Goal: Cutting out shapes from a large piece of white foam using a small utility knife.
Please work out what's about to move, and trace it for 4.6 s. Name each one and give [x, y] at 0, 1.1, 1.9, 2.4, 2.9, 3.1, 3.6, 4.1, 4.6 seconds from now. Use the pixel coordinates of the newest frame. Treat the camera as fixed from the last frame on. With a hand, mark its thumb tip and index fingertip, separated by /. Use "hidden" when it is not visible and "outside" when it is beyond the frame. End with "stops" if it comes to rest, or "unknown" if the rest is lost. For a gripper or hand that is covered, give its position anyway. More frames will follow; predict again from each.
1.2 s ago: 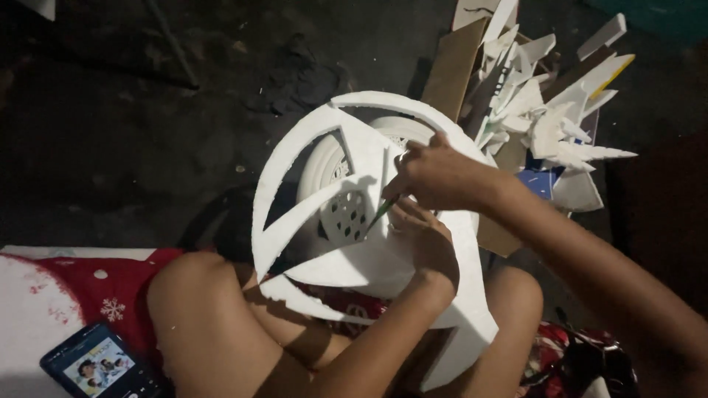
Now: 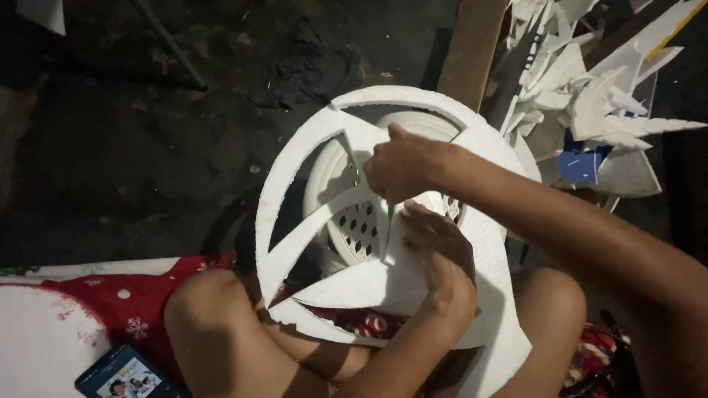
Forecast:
green utility knife: [391, 210] [400, 148] [468, 103] [468, 300] [434, 262] [431, 262] [433, 260] [462, 277] [478, 285]
large round white foam cutout: [389, 230] [394, 226] [403, 224] [414, 208] [416, 212] [417, 208] [412, 205] stops
left hand: [449, 233]/[423, 210] [443, 236]/[427, 201] [441, 241]/[438, 234] [424, 207]/[430, 183] [423, 234]/[424, 207] [424, 226]/[426, 199] [417, 215]/[422, 195] [418, 225]/[419, 193] [415, 229]/[414, 192]
right hand: [388, 190]/[394, 194] [391, 114]/[403, 119] [493, 93]/[483, 84] [508, 331]/[495, 294] [458, 303]/[446, 264] [434, 380]/[442, 264] [465, 304]/[445, 263] [498, 312]/[473, 280] [516, 319]/[488, 286]

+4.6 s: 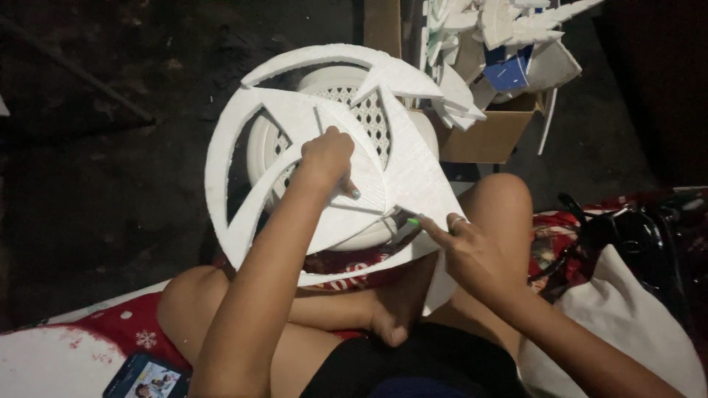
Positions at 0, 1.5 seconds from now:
green utility knife: [414, 221] [412, 155]
left hand: [351, 193]/[342, 161] [312, 171]/[291, 141]
right hand: [454, 239]/[421, 219] [421, 186]/[415, 146]

